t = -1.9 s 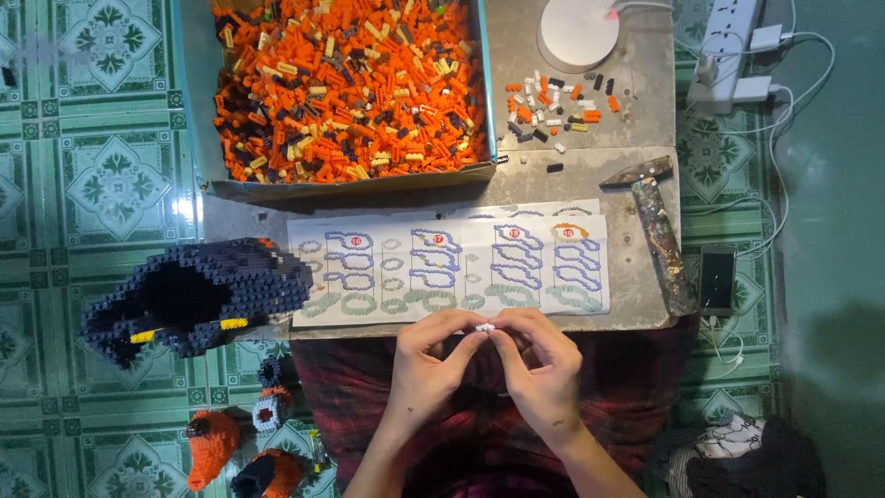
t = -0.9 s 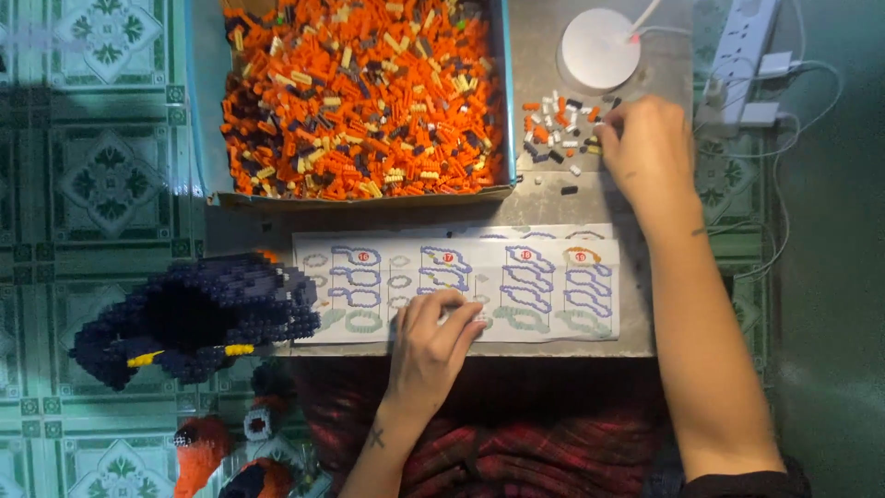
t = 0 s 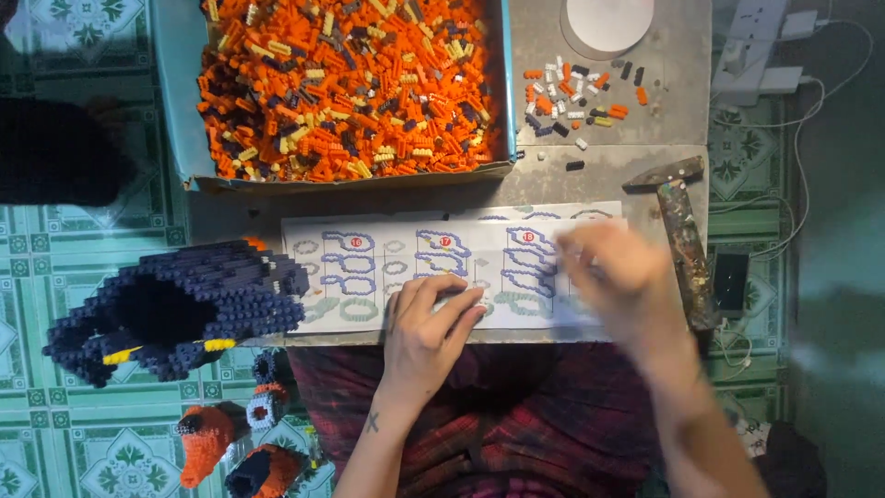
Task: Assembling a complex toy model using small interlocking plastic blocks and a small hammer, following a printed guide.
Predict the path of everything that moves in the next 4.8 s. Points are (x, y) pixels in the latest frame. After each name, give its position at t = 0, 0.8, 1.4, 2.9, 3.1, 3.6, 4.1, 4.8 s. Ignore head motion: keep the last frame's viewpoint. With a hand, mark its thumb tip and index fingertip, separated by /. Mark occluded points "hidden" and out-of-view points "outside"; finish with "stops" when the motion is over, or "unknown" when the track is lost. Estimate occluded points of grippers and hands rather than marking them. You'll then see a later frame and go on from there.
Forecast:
small white block: (578, 167) (511, 294) (492, 300) (482, 297) (484, 298) (484, 295) (493, 295) (505, 295)
right hand: (570, 248)/(561, 245) (515, 319)/(513, 301) (499, 304)/(494, 302) (495, 329)/(484, 302) (490, 311)/(485, 304) (488, 303)/(480, 298) (521, 306)/(510, 294) (509, 296)/(500, 288)

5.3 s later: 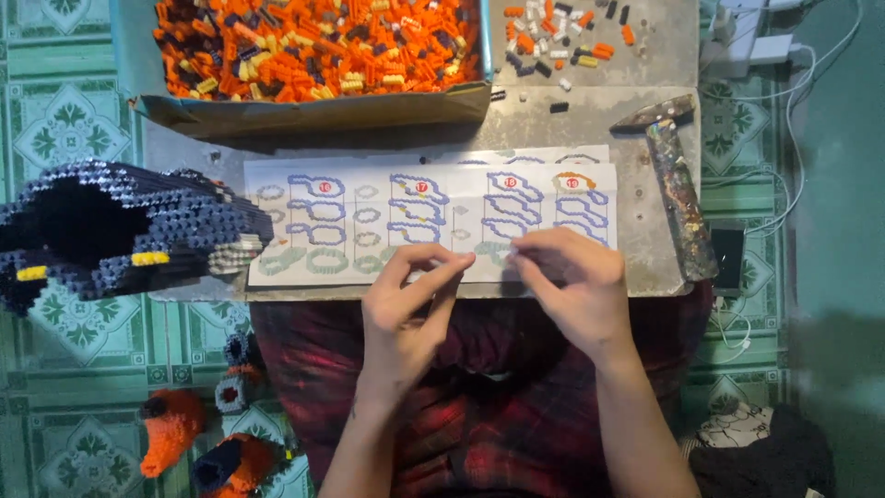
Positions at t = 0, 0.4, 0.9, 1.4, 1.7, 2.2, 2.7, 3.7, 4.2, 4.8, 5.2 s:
white block assembly: (463, 259) (484, 299) (489, 318) (489, 326) (488, 330) (493, 342) (488, 339) (464, 223) stops
small paint-speckled hammer: (678, 184) (678, 184) (678, 184) (678, 184) (678, 184) (678, 184) (678, 184) (687, 148) (519, 246) (531, 247) (526, 251)
small white block: (513, 250) (504, 300) (503, 317) (502, 325) (501, 327) (506, 339) (500, 335) hidden hidden hidden hidden
left hand: (461, 273)/(476, 257) (484, 315)/(481, 285) (492, 335)/(487, 307) (491, 341)/(488, 317) (490, 345)/(488, 323) (499, 352)/(496, 338) (496, 354)/(490, 337) (454, 234)/(453, 215) stops
right hand: (519, 259)/(515, 245) (510, 316)/(508, 293) (510, 330)/(507, 312) (510, 336)/(504, 319) (504, 340)/(503, 327) (506, 350)/(506, 337) (499, 343)/(501, 331) (697, 208)/(709, 149) (539, 303)/(517, 252) (542, 300)/(532, 244) (539, 303)/(527, 251)

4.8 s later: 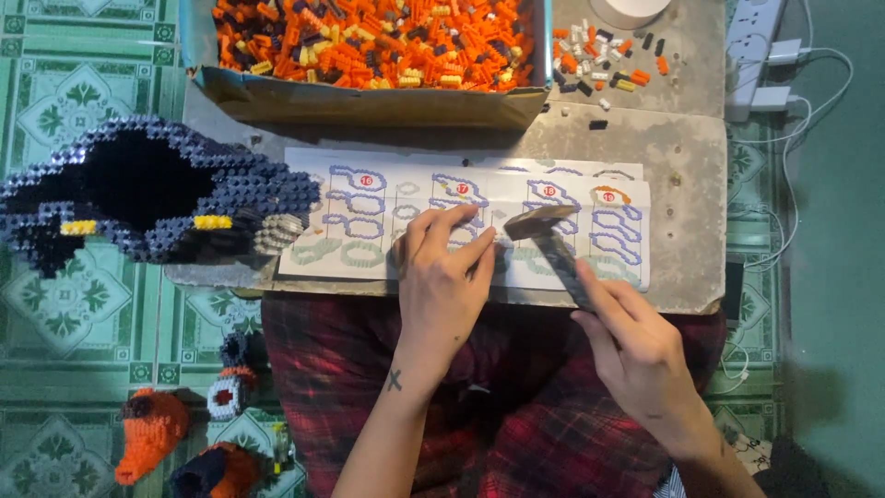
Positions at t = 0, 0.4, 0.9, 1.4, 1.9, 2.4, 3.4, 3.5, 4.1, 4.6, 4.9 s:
white block assembly: (502, 238) (502, 238) (504, 237) (504, 238) (504, 238) (506, 233) (498, 228) (494, 227) (486, 229) (497, 229) (475, 220)
small paint-speckled hammer: (567, 268) (561, 272) (578, 275) (587, 275) (570, 275) (698, 212) (718, 199) stops
small white block: hidden hidden hidden hidden hidden hidden hidden hidden hidden (605, 65) (581, 131)
left hand: (491, 251)/(494, 232) (494, 249)/(494, 231) (494, 249)/(493, 229) (491, 250)/(493, 230) (493, 249)/(494, 229) (492, 246)/(492, 225) (499, 244)/(492, 225) (495, 243)/(491, 219) (487, 245)/(491, 223) (494, 245)/(494, 226) (478, 236)/(473, 211)
right hand: (581, 321)/(577, 263) (576, 325)/(569, 270) (600, 332)/(592, 278) (603, 324)/(604, 276) (596, 337)/(584, 280) (688, 269)/(687, 222) (638, 49)/(631, 32) (633, 46)/(624, 35) (596, 41)/(586, 28) (615, 78)/(608, 68) (626, 150)/(625, 98)

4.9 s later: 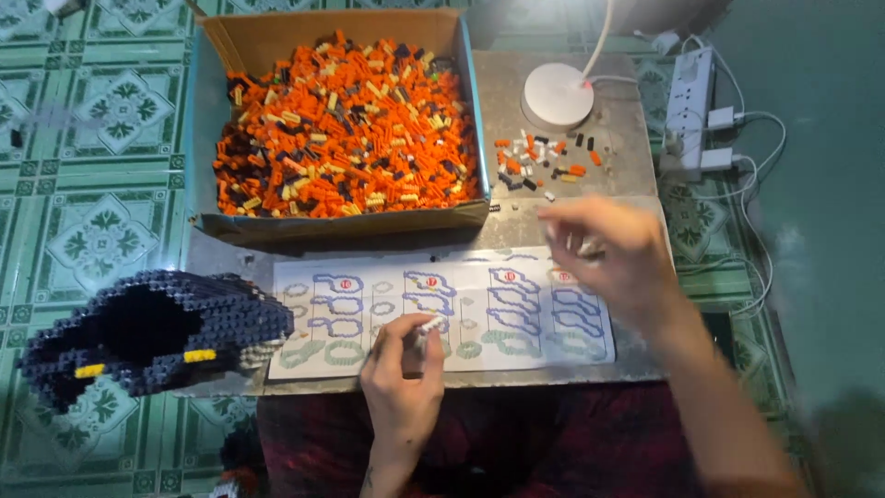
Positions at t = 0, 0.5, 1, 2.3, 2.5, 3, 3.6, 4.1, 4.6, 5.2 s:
white block assembly: (431, 325) (457, 343) (461, 347) (464, 346) (463, 346) (464, 348) (462, 341) stops
small paint-speckled hammer: (633, 291) (633, 291) (633, 291) (633, 291) (633, 291) (633, 291) (633, 291) (642, 291) (529, 370) (520, 369)
small white block: (521, 230) (497, 342) (478, 346) (475, 342) (474, 343) (476, 344) hidden hidden hidden hidden
left hand: (437, 338)/(428, 318) (459, 356)/(450, 337) (462, 360)/(454, 338) (464, 362)/(457, 342) (464, 362)/(458, 340) (464, 366)/(459, 338) (469, 344)/(459, 330) (462, 353)/(458, 335) stops
right hand: (553, 251)/(539, 213) (503, 357)/(497, 335) (485, 360)/(476, 339) (479, 356)/(474, 338) (479, 356)/(475, 339) (480, 357)/(477, 340) (542, 347)/(545, 307) (676, 350)/(657, 283) (571, 436)/(552, 380) (556, 434)/(541, 376)

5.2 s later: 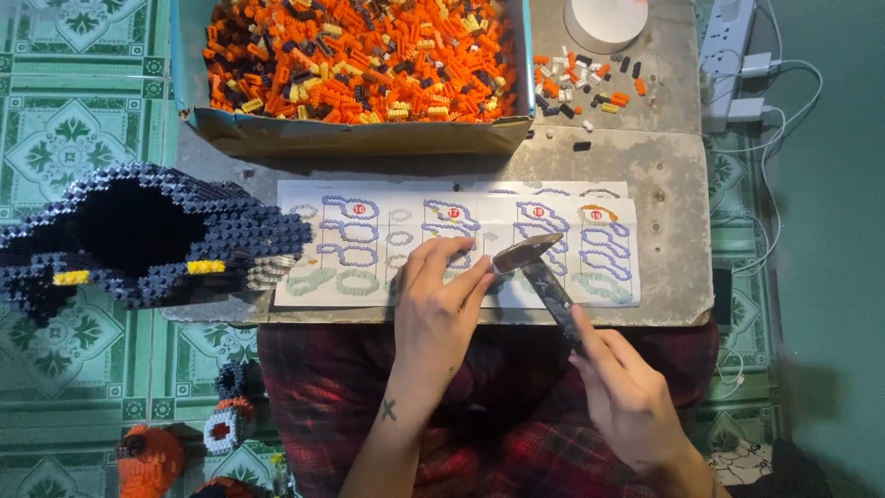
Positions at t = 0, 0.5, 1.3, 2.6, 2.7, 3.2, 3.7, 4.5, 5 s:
white block assembly: (495, 266) (498, 265) (498, 266) (503, 267) (501, 265) (500, 265) (508, 262) (514, 265) (511, 259)
small paint-speckled hammer: (556, 297) (567, 306) (565, 306) (576, 311) (569, 310) (568, 308) (690, 246) (693, 207) (687, 209)
right hand: (579, 366)/(572, 308) (586, 373)/(582, 318) (590, 373)/(587, 321) (603, 377)/(600, 326) (601, 377)/(597, 324) (595, 374)/(593, 322) (700, 300)/(702, 258) (653, 261)/(673, 211) (570, 244)/(559, 208)

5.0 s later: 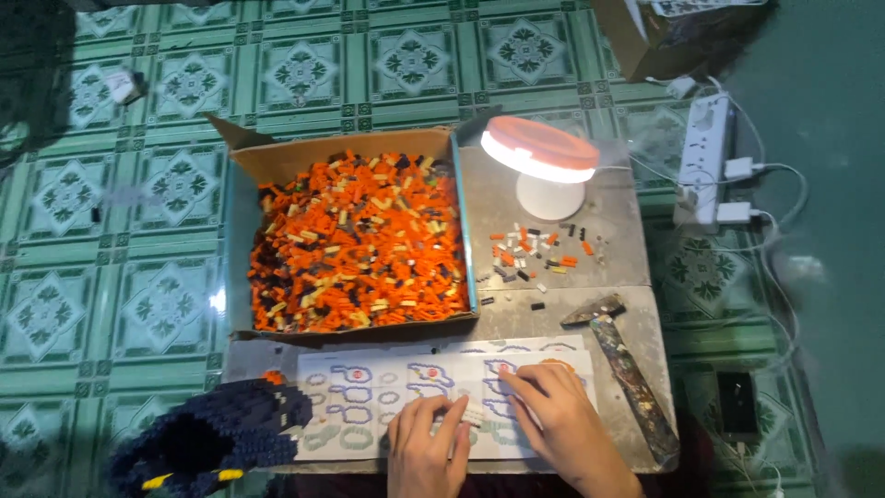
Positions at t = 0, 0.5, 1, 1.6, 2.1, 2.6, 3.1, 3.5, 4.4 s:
white block assembly: (472, 414) (464, 413) (464, 413) (464, 413) (464, 413) (464, 413) (464, 413) (468, 417) (468, 436)
left hand: (466, 434)/(466, 401) (316, 434)/(330, 418) (394, 271)/(413, 243) (403, 254)/(414, 248) (375, 257)/(368, 264) (448, 458)/(448, 436) (462, 431)/(452, 406) (465, 429)/(453, 415) (461, 430)/(469, 427)
right hand: (514, 405)/(502, 376) (504, 400)/(495, 369) (508, 400)/(498, 376) (508, 398)/(499, 375) (507, 392)/(498, 371) (503, 411)/(493, 399) (496, 427)/(493, 416) (500, 402)/(498, 395) (492, 403)/(484, 398)

